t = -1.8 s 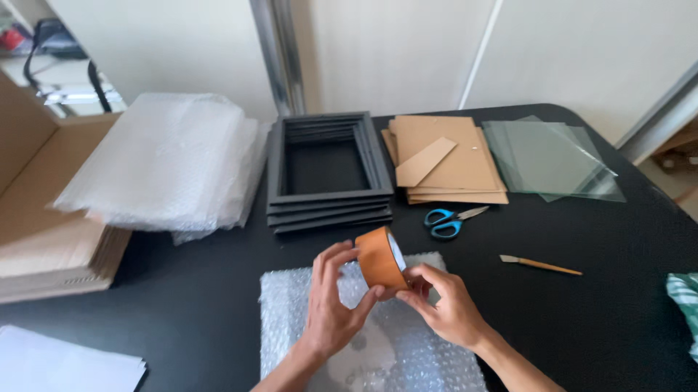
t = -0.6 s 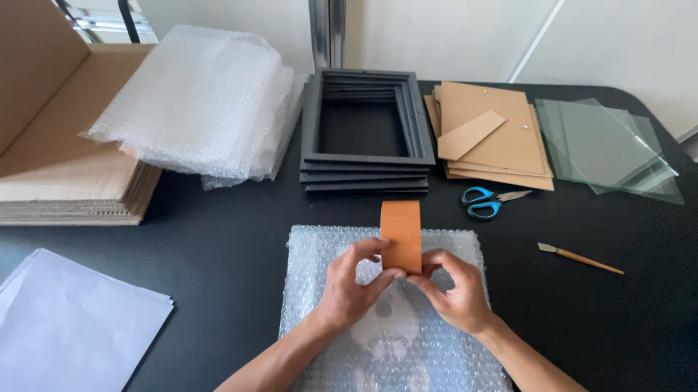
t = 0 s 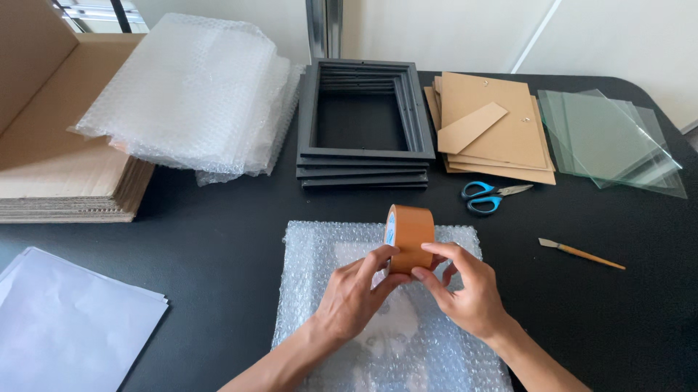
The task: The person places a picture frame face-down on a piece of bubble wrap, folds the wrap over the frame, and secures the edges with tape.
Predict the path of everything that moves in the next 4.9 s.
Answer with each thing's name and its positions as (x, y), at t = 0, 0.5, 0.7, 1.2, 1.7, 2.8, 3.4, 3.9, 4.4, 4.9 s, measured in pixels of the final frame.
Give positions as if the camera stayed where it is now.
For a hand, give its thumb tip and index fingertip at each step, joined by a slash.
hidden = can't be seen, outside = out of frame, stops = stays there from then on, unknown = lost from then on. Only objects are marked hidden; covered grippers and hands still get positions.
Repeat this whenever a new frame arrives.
roll of brown packing tape: (410, 238) (412, 238) (411, 239) (409, 238) (407, 237) (409, 239) (411, 239) (425, 256) (434, 271) (438, 277)
left hand: (407, 279)/(393, 252) (407, 276)/(398, 259) (404, 278)/(394, 263) (408, 283)/(390, 242) (410, 280)/(381, 249) (408, 272)/(393, 231) (408, 270)/(394, 231) (398, 285)/(393, 244) (412, 305)/(401, 298) (413, 322)/(395, 297)
right hand: (419, 272)/(426, 246) (417, 274)/(422, 250) (415, 275)/(420, 250) (418, 274)/(422, 262) (419, 273)/(430, 250) (435, 248)/(427, 239) (433, 240)/(429, 241) (444, 250)/(425, 224) (455, 262)/(432, 238) (456, 257)/(437, 237)

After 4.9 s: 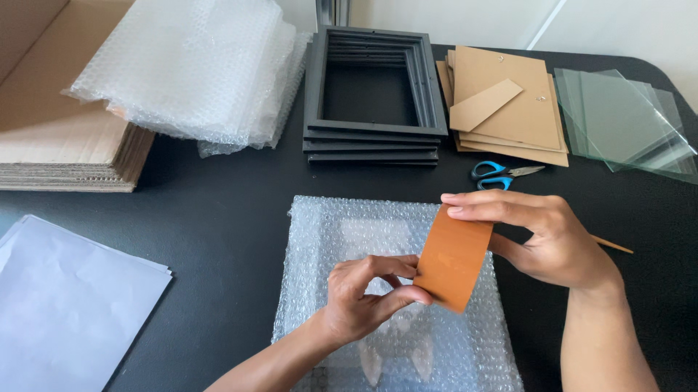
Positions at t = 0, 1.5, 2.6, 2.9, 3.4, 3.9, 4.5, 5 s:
roll of brown packing tape: (454, 256) (439, 268) (437, 265) (437, 264) (437, 263) stops
left hand: (427, 300)/(409, 274) (400, 277)/(412, 250) (397, 275)/(408, 249) (397, 272)/(408, 249) (396, 270)/(406, 249) (397, 267)/(406, 251) (393, 261)/(402, 258) (393, 256)/(389, 261)
right hand: (472, 236)/(454, 214) (431, 240)/(408, 231) (426, 234)/(405, 228) (426, 233)/(404, 227) (426, 231)/(403, 225) (425, 233)/(403, 227) (425, 226)/(405, 219) (425, 227)/(406, 222)

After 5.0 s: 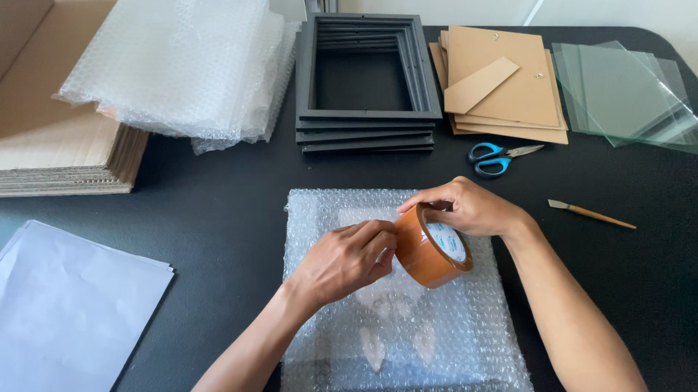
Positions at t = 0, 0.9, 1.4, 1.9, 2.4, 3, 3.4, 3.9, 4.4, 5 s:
roll of brown packing tape: (433, 246) (435, 246) (447, 239) (450, 231) (453, 228) (450, 230) (440, 236) (436, 239) (433, 246) (426, 249)
left hand: (389, 247)/(385, 252) (394, 247)/(394, 247) (407, 233)/(400, 233) (419, 226)/(415, 222) (433, 235)/(429, 221) (424, 216)/(421, 215) (403, 199)/(401, 201) (397, 206)/(407, 201) (425, 214)/(413, 187) (403, 223)/(400, 218)
right hand: (422, 215)/(402, 211) (420, 216)/(402, 211) (456, 207)/(443, 167) (427, 257)/(441, 169) (431, 262)/(444, 179) (428, 253)/(457, 173) (423, 262)/(453, 182) (414, 266)/(434, 210) (410, 270)/(420, 219) (411, 283)/(422, 208)

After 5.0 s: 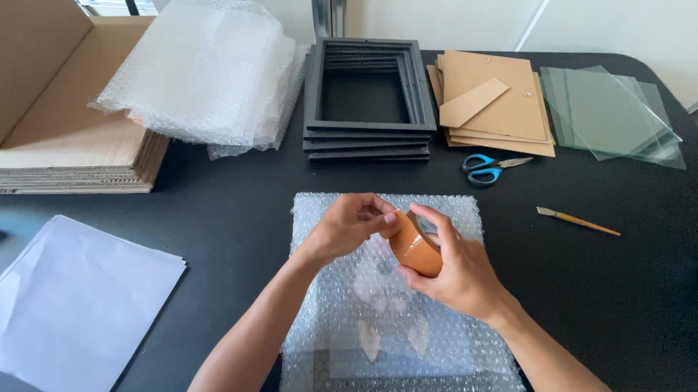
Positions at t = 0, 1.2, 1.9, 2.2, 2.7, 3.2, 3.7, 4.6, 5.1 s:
roll of brown packing tape: (418, 245) (421, 243) (428, 237) (426, 232) (430, 236) (453, 241) (456, 243) stops
blue-handled scissors: (491, 168) (491, 168) (492, 166) (497, 201) (531, 197) (561, 250) (532, 234) (521, 227) (551, 226)
left hand: (397, 221)/(395, 217) (371, 234)/(371, 231) (380, 229)/(380, 228) (384, 212)/(385, 210) (438, 199)/(441, 199) (480, 204)/(476, 203) (483, 205)/(473, 197) (479, 208)/(477, 203) (485, 193)/(471, 197)
right hand: (404, 275)/(414, 207) (458, 195)/(452, 180) (497, 182)/(490, 168) (489, 225)/(486, 221) (543, 223)/(547, 220) (558, 280)/(550, 246) (528, 265)/(540, 234) (526, 246)/(534, 237) (547, 249)/(561, 239)

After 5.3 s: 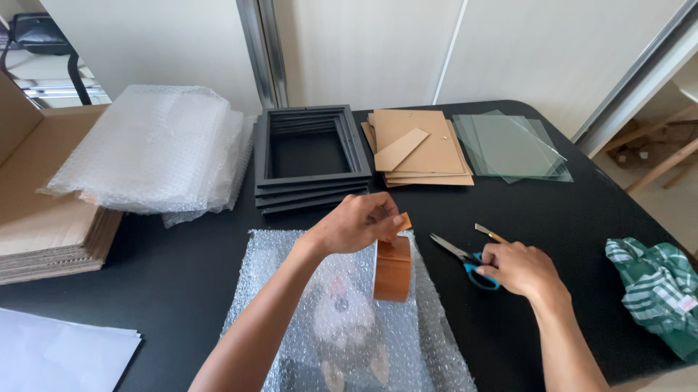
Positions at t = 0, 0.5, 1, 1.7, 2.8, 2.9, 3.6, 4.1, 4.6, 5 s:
roll of brown packing tape: (393, 269) (395, 272) (393, 264) (394, 265) (392, 266) (392, 266) (390, 266) (389, 263) (400, 248) (447, 200)
small piece of brown tape: (402, 222) (399, 251) (400, 276) (381, 263) (380, 272) (380, 272) (378, 270) (372, 265) (353, 260) (312, 260)
left hand: (401, 225)/(398, 225) (402, 247)/(399, 245) (400, 275)/(398, 262) (381, 257)/(386, 237) (383, 269)/(386, 242) (383, 269)/(386, 242) (382, 268)/(385, 241) (377, 263)/(380, 240) (355, 262)/(369, 243) (319, 258)/(313, 253)
right hand: (481, 273)/(488, 269) (408, 255)/(407, 253) (407, 250)/(404, 249) (391, 249)/(386, 226) (389, 216)/(392, 238) (384, 224)/(393, 240) (384, 238)/(390, 240) (387, 241)/(393, 225) (394, 269)/(419, 207) (425, 215)/(438, 165)

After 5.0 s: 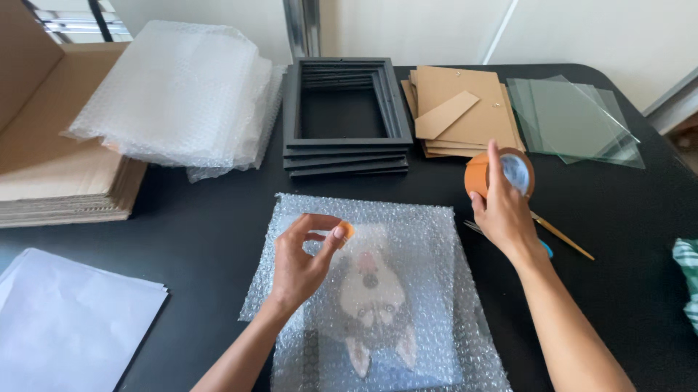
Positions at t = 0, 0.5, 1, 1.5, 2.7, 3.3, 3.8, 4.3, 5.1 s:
roll of brown packing tape: (499, 177) (485, 185) stops
small piece of brown tape: (345, 232) (359, 251) (374, 275) (380, 275) (408, 315) (391, 262) (384, 297) (370, 321) (369, 312)
bubble-wrapped picture frame with dog photo: (372, 294) (372, 294) (372, 294) (371, 300) (379, 301) (367, 258) stops
left hand: (352, 232)/(346, 224) (353, 252)/(351, 176) (371, 289)/(342, 184) (345, 352)/(348, 322) (390, 382)/(385, 358) (366, 306)/(365, 305) (360, 323)/(358, 320) (351, 329)/(358, 319) (362, 324)/(355, 321)
right hand: (472, 193)/(497, 137) (398, 235)/(379, 227) (382, 266)/(375, 275) (398, 351)/(395, 296) (415, 378)/(416, 346) (385, 356)/(396, 287) (394, 296)/(397, 286) (369, 319)/(381, 318) (368, 322)/(377, 305)

